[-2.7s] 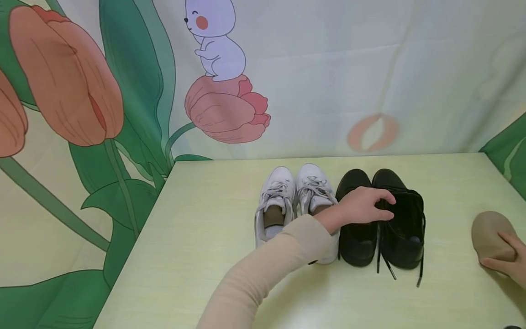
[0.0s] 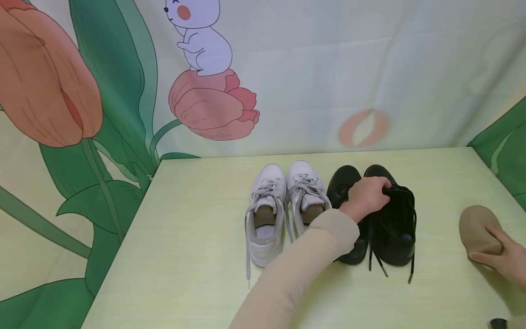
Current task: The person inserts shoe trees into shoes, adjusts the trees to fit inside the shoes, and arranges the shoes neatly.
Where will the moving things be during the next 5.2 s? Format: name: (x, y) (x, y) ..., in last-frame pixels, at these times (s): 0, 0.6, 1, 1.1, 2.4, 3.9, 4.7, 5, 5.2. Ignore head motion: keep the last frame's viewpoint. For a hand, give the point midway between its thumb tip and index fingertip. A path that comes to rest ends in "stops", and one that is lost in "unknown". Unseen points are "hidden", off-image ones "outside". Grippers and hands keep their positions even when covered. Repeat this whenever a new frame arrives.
beige shoe tree: (482, 232) (481, 233) (481, 233) (481, 233) (469, 216) (445, 216) (432, 223) (426, 223) (421, 223)
right hand: (450, 225) (450, 225) (450, 226) (451, 226) (440, 215) (422, 215) (410, 221) (405, 223) (401, 223)

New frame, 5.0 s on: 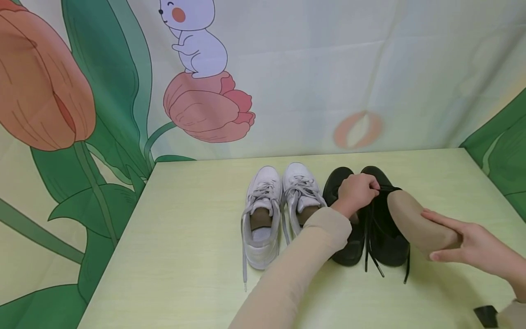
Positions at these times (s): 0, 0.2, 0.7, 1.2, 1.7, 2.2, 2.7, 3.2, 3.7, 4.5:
beige shoe tree: (420, 223) (415, 224) (409, 224) (407, 224) (406, 224) (405, 224) (404, 223) (404, 224) (399, 222) (396, 217)
right hand: (400, 223) (396, 223) (390, 222) (388, 220) (388, 219) (386, 220) (385, 217) (384, 219) (377, 213) (375, 206)

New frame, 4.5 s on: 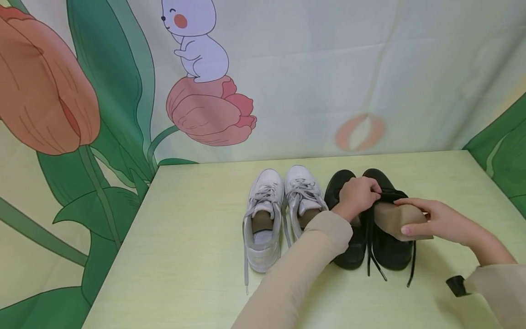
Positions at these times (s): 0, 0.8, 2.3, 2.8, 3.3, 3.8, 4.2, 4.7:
beige shoe tree: (398, 220) (393, 215) (391, 215) stops

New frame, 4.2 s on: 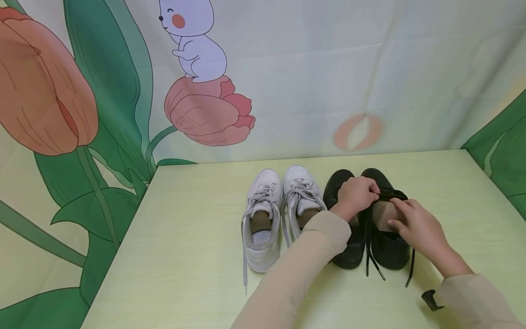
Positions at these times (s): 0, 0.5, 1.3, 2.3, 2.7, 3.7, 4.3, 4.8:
right hand: (371, 206) (372, 209) (372, 208) (372, 209) (372, 210) (376, 187) (371, 191) (367, 192)

